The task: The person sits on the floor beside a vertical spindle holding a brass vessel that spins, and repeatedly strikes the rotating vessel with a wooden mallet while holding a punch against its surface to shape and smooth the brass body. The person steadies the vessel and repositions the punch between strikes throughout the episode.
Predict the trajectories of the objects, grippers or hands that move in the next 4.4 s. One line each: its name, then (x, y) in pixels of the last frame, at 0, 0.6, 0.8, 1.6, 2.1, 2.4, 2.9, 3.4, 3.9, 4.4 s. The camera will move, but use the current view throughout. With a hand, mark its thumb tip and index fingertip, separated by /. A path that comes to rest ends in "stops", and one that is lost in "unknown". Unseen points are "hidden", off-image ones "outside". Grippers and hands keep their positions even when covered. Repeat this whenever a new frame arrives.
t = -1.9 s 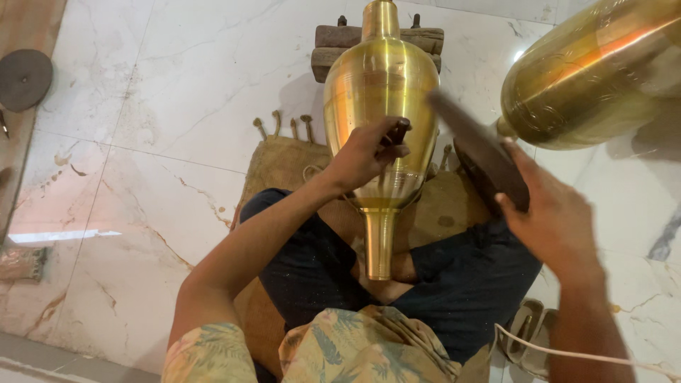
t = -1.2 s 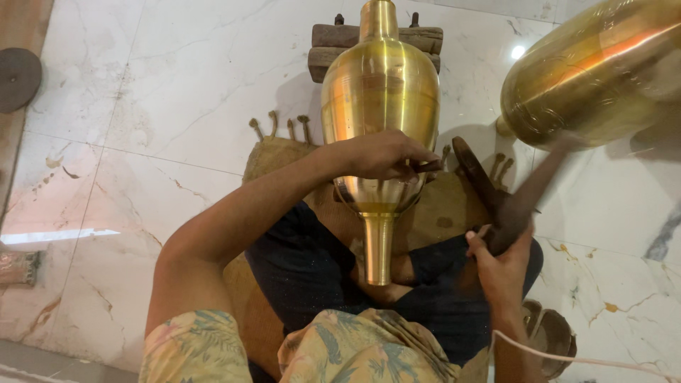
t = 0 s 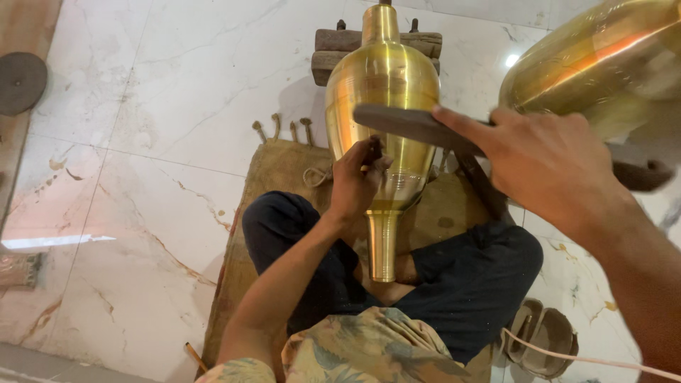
flat dark wooden mallet: (495, 141) (453, 129) (485, 136) (462, 223) (412, 238) (411, 234) (425, 236) (464, 212) (502, 181) (489, 232)
small dark metal punch: (373, 150) (368, 157) (389, 148) (281, 142) (322, 147) (323, 145) (283, 153) (400, 145) (399, 146) (420, 183)
left hand: (388, 156)/(380, 141) (385, 161)/(376, 147) (401, 160)/(401, 138) (291, 135)/(291, 131) (333, 150)/(334, 142) (332, 153)/(332, 143) (295, 147)/(291, 144) (404, 158)/(408, 129) (399, 163)/(410, 136) (405, 193)/(435, 185)
right hand: (493, 151)/(442, 109) (481, 152)/(436, 112) (502, 170)/(483, 113) (427, 243)/(443, 228) (389, 259)/(408, 232) (390, 256)/(404, 230) (409, 254)/(419, 234) (446, 242)/(481, 202) (480, 191)/(511, 151) (443, 249)/(472, 230)

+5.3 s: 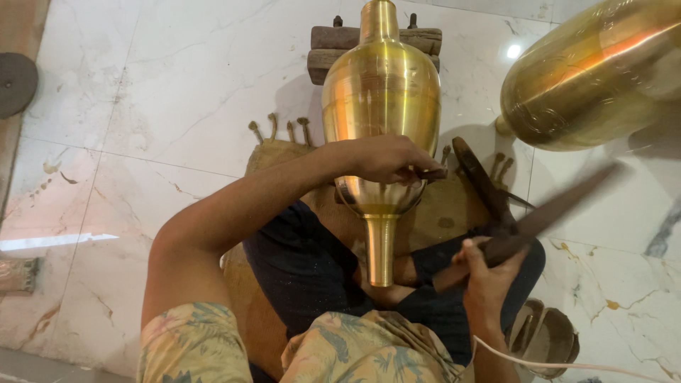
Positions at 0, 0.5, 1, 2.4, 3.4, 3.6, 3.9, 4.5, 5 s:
flat dark wooden mallet: (524, 231) (495, 174) (514, 170) (495, 203) (442, 128) (486, 148) (522, 175) (478, 235) (425, 258)
small dark metal punch: (430, 174) (414, 150) (403, 136) (427, 159) (363, 162) (375, 156) (412, 154) (294, 99) (281, 138)
left hand: (414, 182)/(443, 172) (409, 168)/(419, 143) (415, 154)/(419, 127) (419, 171)/(436, 159) (383, 162)/(372, 151) (390, 158)/(384, 139) (408, 169)/(424, 145) (313, 103)/(309, 90) (285, 130)/(283, 127)
right hand: (464, 242)/(510, 218) (507, 200)/(520, 142) (491, 212)/(527, 154) (488, 222)/(510, 179) (480, 144)/(434, 100) (512, 154)/(456, 123) (497, 197)/(531, 156) (456, 258)/(489, 224) (369, 253)/(379, 226)

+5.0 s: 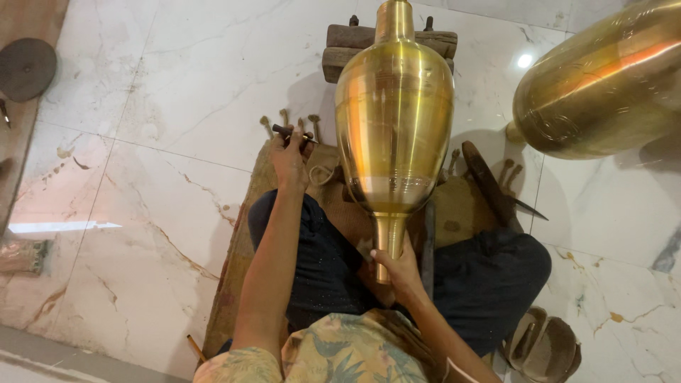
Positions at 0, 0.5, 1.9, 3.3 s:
flat dark wooden mallet: (428, 261) (420, 257) (460, 235) (518, 192)
small dark metal punch: (291, 134) (290, 125) (429, 184) (425, 155)
left hand: (295, 126)/(293, 123) (308, 123)/(297, 116) (414, 193)/(439, 186) (420, 170)/(434, 151)
right hand: (373, 253)/(383, 227) (405, 264)/(423, 238) (448, 255)/(478, 228) (488, 215)/(525, 170)

